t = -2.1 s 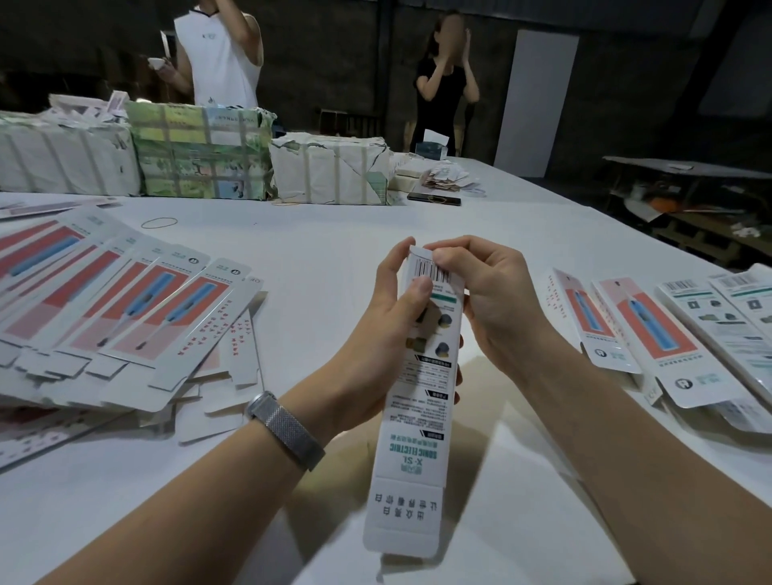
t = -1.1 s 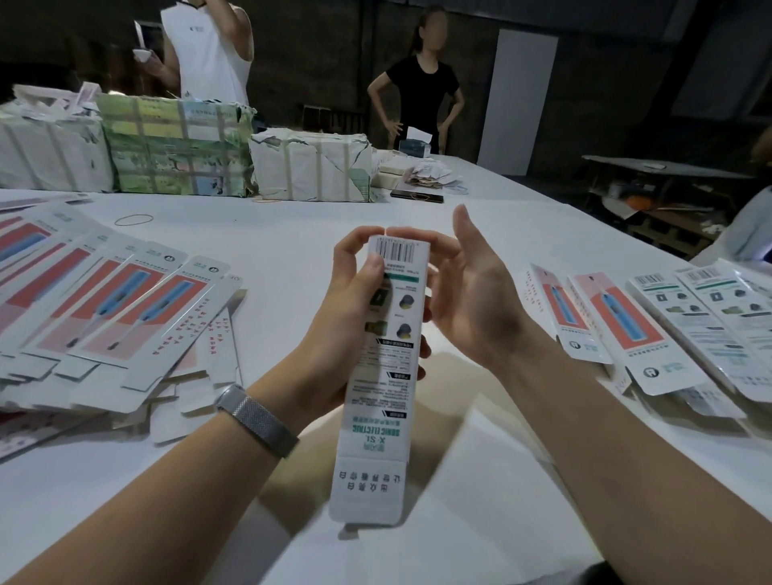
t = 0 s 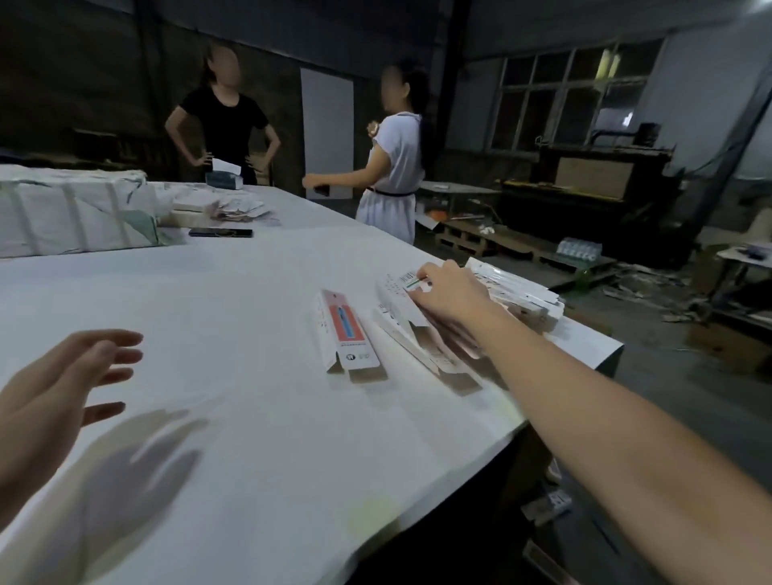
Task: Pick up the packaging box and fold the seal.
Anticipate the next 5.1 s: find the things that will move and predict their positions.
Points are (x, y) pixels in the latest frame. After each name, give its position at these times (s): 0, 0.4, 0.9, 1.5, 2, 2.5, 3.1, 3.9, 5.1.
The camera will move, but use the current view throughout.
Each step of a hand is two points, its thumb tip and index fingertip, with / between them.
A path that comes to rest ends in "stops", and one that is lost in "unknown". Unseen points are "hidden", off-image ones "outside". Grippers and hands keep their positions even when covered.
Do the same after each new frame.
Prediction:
white and pink toothbrush box: (444, 316) (262, 346) stops
white and pink toothbrush box: outside outside outside outside outside outside (26, 472) (2, 471) (22, 503)
left hand: (104, 339)/(142, 342) (96, 384)/(113, 366) outside outside (61, 374)/(81, 300) (56, 319)/(136, 328) (112, 336)/(157, 322) (41, 336)/(76, 305) (104, 331)/(120, 302)
right hand: (409, 290)/(418, 280) (230, 267)/(226, 297) (32, 366)/(9, 391) (117, 318)/(83, 336) (106, 341)/(101, 311) (120, 314)/(112, 260) (153, 288)/(170, 296) (119, 306)/(98, 284) (129, 319)/(121, 319)

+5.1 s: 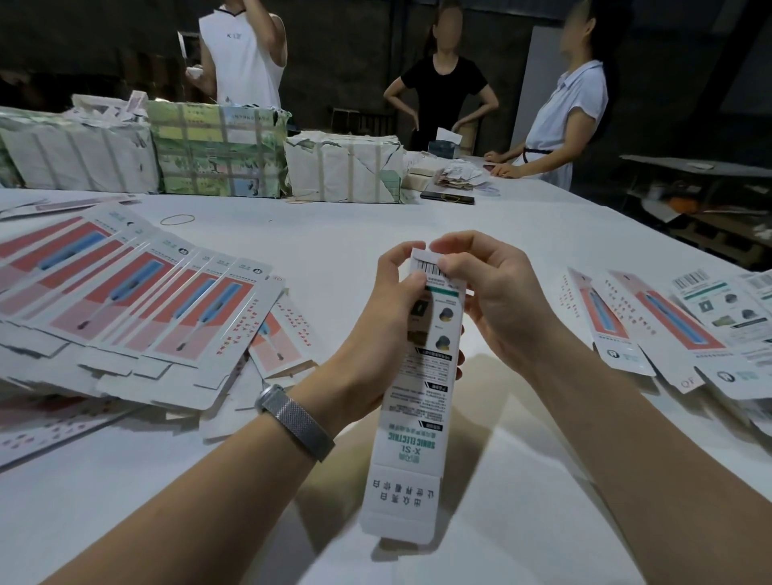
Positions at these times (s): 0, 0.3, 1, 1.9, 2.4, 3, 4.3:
white and pink toothbrush box: (417, 392) (426, 392) (418, 387) (526, 307) outside (732, 329) (732, 329)
white and pink toothbrush box: (215, 320) (215, 320) (215, 320) (215, 320) (223, 319) (233, 319) (388, 331)
left hand: (422, 265)/(434, 243) (428, 268)/(438, 228) (413, 265)/(427, 245) (415, 240)/(389, 183) (383, 261)/(411, 256) (335, 321)/(320, 300) (380, 301)/(390, 234)
right hand: (442, 259)/(432, 258) (448, 248)/(439, 258) (467, 218)/(423, 248) (449, 252)/(448, 207) (693, 305)/(702, 304) (406, 241)/(390, 259) (410, 273)/(421, 227)

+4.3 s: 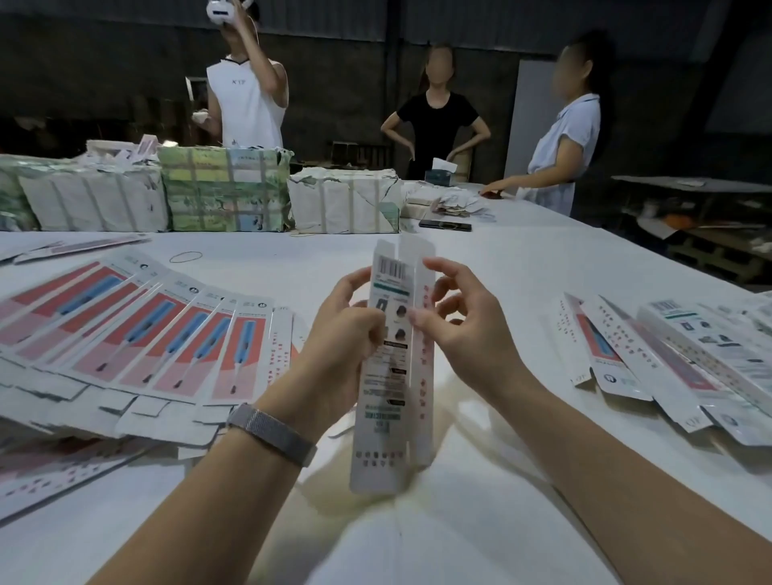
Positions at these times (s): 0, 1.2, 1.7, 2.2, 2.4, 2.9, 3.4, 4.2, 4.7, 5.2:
white and pink toothbrush box: (392, 364) (411, 415) (414, 406) (415, 414) (415, 414) (419, 423) (421, 422) (406, 414) (451, 370) (730, 353)
left hand: (383, 334)/(391, 270) (427, 305)/(427, 276) (399, 293)/(414, 276) (414, 295)/(422, 274) (411, 294)/(417, 272) (422, 303)/(434, 284) (425, 302)/(428, 261) (405, 294)/(419, 274) (411, 279)/(418, 265) (430, 325)/(442, 320)
right hand: (411, 306)/(420, 263) (440, 292)/(466, 277) (439, 290)/(431, 261) (452, 302)/(467, 252) (450, 304)/(471, 229) (439, 297)/(419, 299) (451, 284)/(429, 288) (442, 272)/(408, 278) (403, 307)/(416, 258) (663, 290)/(663, 266)

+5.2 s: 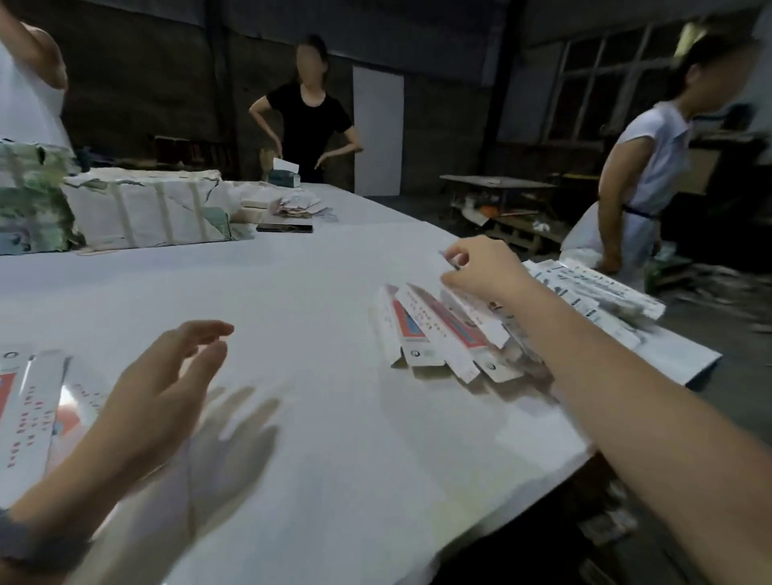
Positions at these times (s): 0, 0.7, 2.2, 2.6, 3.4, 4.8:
white and pink toothbrush box: (482, 316) (459, 311) stops
white and pink toothbrush box: (18, 410) outside (172, 385) (181, 414) (198, 451) (203, 459)
left hand: (229, 341)/(240, 334) (139, 392)/(120, 361) (126, 287)/(214, 293) (168, 307)/(239, 319) (202, 317)/(231, 295) (208, 319)/(222, 304)
right hand: (443, 273)/(443, 253) (299, 275)/(292, 284) (201, 313)/(222, 235) (215, 297)/(211, 268) (225, 299)/(231, 308) (217, 288)/(221, 304)

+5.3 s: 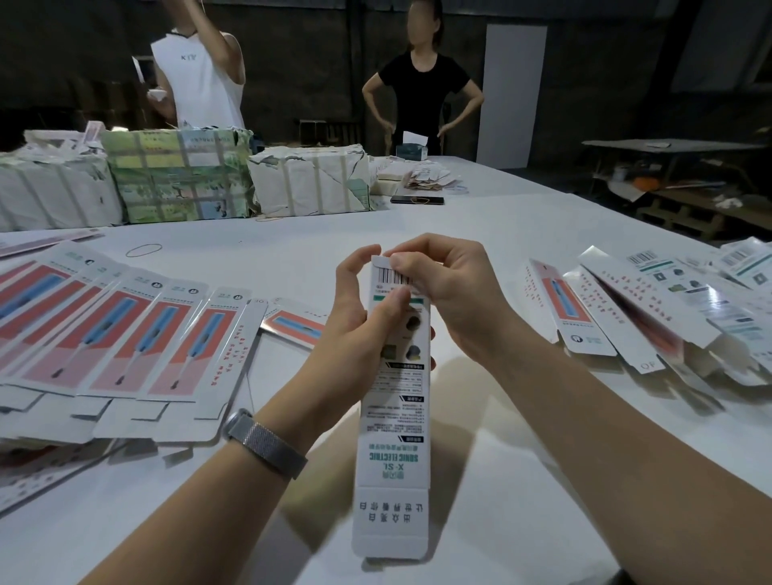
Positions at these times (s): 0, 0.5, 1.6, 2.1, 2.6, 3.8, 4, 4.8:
white and pink toothbrush box: (394, 404) (394, 408) (443, 338) outside (712, 273) stops
white and pink toothbrush box: (299, 326) (299, 326) (299, 326) (299, 326) (308, 331) (410, 247) (393, 276) (378, 322)
left hand: (404, 289)/(385, 249) (400, 285)/(389, 249) (360, 250)/(356, 213) (398, 328)/(398, 330) (381, 350)/(390, 344) (412, 353)/(415, 250) (375, 280)/(398, 287) (339, 250)/(352, 248)
right hand: (394, 257)/(388, 265) (402, 250)/(390, 268) (377, 283)/(374, 232) (716, 265)/(716, 269) (463, 247)/(457, 255) (405, 249)/(424, 230) (389, 266)/(413, 221) (361, 303)/(386, 244)

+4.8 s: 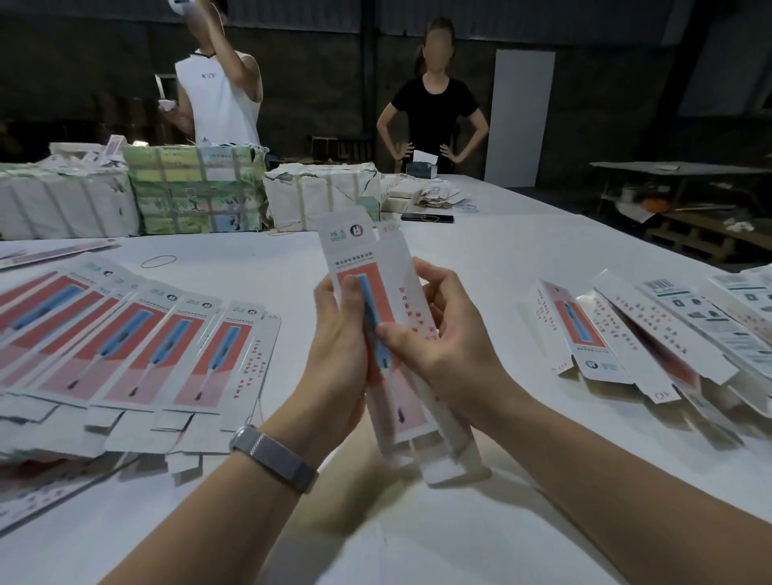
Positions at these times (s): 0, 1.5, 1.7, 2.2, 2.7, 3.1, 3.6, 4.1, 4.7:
white and pink toothbrush box: (392, 344) (395, 390) (406, 392) (412, 411) (410, 418) (422, 424) (428, 430) (428, 431) (407, 425)
left hand: (356, 270)/(368, 268) (368, 301)/(382, 247) (376, 303)/(389, 251) (388, 290)/(404, 279) (385, 292)/(388, 262) (402, 297)/(413, 280) (415, 301)/(420, 278) (424, 306)/(426, 263) (394, 291)/(400, 282)
right hand: (376, 324)/(402, 266) (409, 301)/(406, 239) (417, 297)/(411, 239) (420, 288)/(402, 279) (420, 293)/(413, 271) (429, 276)/(433, 295) (429, 283)/(420, 289) (435, 275)/(428, 286) (439, 253)/(396, 275)

